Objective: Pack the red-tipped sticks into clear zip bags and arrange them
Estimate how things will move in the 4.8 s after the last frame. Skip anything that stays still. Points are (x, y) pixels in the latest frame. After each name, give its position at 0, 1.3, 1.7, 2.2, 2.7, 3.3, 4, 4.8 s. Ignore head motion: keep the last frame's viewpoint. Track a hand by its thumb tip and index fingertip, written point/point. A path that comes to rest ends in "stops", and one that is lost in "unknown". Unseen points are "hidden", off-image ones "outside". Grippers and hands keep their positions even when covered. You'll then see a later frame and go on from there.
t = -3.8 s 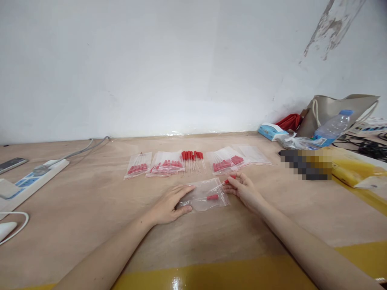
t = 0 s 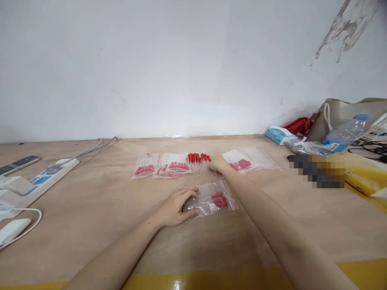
red-tipped stick: (210, 162) (224, 188) (214, 190) hidden hidden hidden hidden hidden
red-tipped stick: hidden hidden hidden hidden (210, 160) (240, 176) (216, 188) hidden
left hand: (198, 212)/(200, 199) (199, 211)/(203, 189) (199, 211)/(203, 190) (199, 211)/(203, 196) (199, 213)/(203, 198) (199, 211)/(201, 199) (199, 212)/(202, 199) (199, 212)/(204, 196)
right hand: (209, 162)/(209, 159) (225, 188)/(225, 186) (221, 187)/(218, 189) (223, 172)/(221, 172) (209, 161)/(211, 154) (236, 173)/(245, 170) (223, 187)/(218, 186) (225, 176)/(227, 184)

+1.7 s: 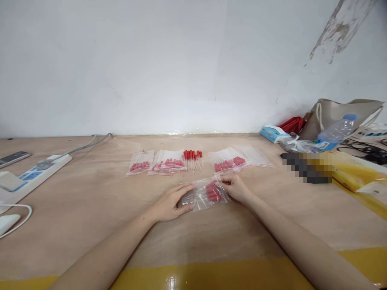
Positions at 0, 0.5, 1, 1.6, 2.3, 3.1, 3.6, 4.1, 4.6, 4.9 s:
clear zip bag: (207, 193) (207, 193) (207, 194) (206, 194) (208, 194) (207, 194) (226, 170) (219, 161) stops
clear zip bag: hidden hidden hidden hidden hidden hidden hidden (256, 153) (258, 156) (264, 158)
red-tipped stick: hidden hidden (206, 158) (234, 173) (211, 184) hidden hidden hidden hidden hidden
left hand: (193, 206)/(197, 186) (193, 207)/(197, 192) (193, 208)/(197, 194) (193, 207)/(196, 195) (193, 207)/(196, 195) (193, 207)/(199, 193) (191, 200)/(194, 183) (191, 201)/(194, 186) (191, 202)/(193, 190) unknown
right hand: (215, 184)/(212, 186) (218, 169)/(216, 169) (205, 158)/(206, 151) (230, 170)/(239, 167) (217, 184)/(213, 182) (220, 173)/(221, 181) (239, 163)/(238, 165) (244, 162)/(247, 164) (258, 164)/(266, 164) (266, 168)/(284, 164)

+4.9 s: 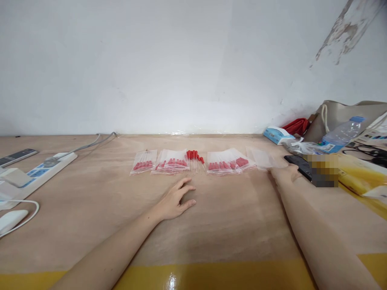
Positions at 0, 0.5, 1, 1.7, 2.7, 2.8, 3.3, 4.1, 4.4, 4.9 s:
clear zip bag: (222, 163) (222, 163) (222, 163) (222, 163) (223, 160) (224, 160) (230, 161) stops
clear zip bag: (267, 160) (251, 172) (207, 203) (207, 203) (201, 197) stops
red-tipped stick: (204, 164) (204, 164) (204, 164) (204, 164) (204, 164) (204, 164) (205, 163) (231, 177) (234, 176) (233, 174)
right hand: (269, 169)/(288, 166) (248, 155)/(254, 149) (219, 183)/(218, 172) (216, 196)/(222, 193) (216, 171)/(212, 165) (222, 169)/(216, 165) (208, 163)/(208, 160) (230, 174)/(237, 165) stops

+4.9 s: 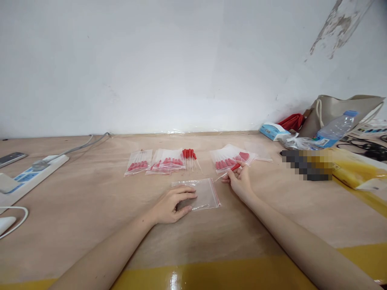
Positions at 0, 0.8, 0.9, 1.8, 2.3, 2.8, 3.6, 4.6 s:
red-tipped stick: (229, 172) (211, 184) (211, 182) (207, 190) (208, 191) (205, 192) (200, 190) (200, 189)
left hand: (190, 208)/(199, 197) (192, 206)/(198, 186) (192, 207)/(198, 187) (191, 206)/(199, 190) (192, 206)/(195, 184) (189, 204)/(194, 186) (187, 202)/(194, 190) (187, 202)/(194, 190)
right hand: (226, 169)/(235, 162) (219, 182)/(220, 181) (220, 181)/(221, 180) (213, 194)/(210, 188) (214, 194)/(211, 190) (215, 189)/(212, 189) (211, 168)/(209, 166) unknown

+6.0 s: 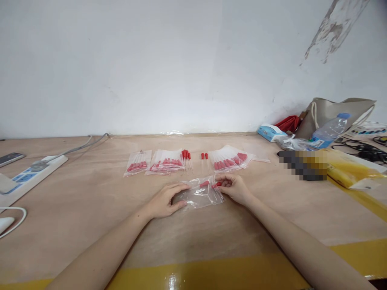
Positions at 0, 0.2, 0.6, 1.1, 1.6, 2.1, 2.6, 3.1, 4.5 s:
red-tipped stick: (212, 187) (209, 188) (205, 189) (201, 191) hidden hidden hidden hidden hidden
red-tipped stick: (207, 161) (207, 161) (207, 161) (207, 161) (207, 159) (230, 174) (214, 186) (204, 191) hidden
red-tipped stick: (203, 161) (203, 161) (203, 161) (203, 161) (203, 161) (203, 161) (203, 161) (203, 161) (231, 173)
left hand: (186, 202)/(192, 187) (186, 202)/(192, 187) (187, 203)/(192, 188) (186, 202)/(192, 188) (185, 203)/(192, 199) (185, 203)/(193, 195) (186, 203)/(193, 192) (186, 203)/(193, 188) (185, 203)/(193, 198)
right hand: (216, 188)/(217, 182) (216, 188)/(215, 179) (214, 189)/(217, 183) (215, 177)/(216, 176) (208, 160)/(210, 153) (228, 172)/(237, 162) (220, 188)/(221, 185) (212, 190)/(210, 188) (229, 170)/(236, 158)

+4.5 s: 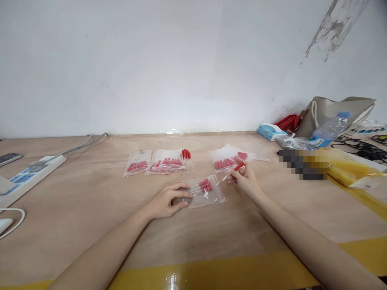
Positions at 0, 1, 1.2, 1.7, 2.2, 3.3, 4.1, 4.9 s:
red-tipped stick: (232, 172) (214, 189) (212, 190) (203, 191) hidden hidden hidden hidden
red-tipped stick: hidden hidden hidden hidden (191, 161) hidden (205, 159) (228, 180)
right hand: (230, 169)/(237, 157) (219, 192)/(218, 186) (218, 193)/(221, 187) (212, 190)/(216, 186) (218, 191)/(217, 190) unknown

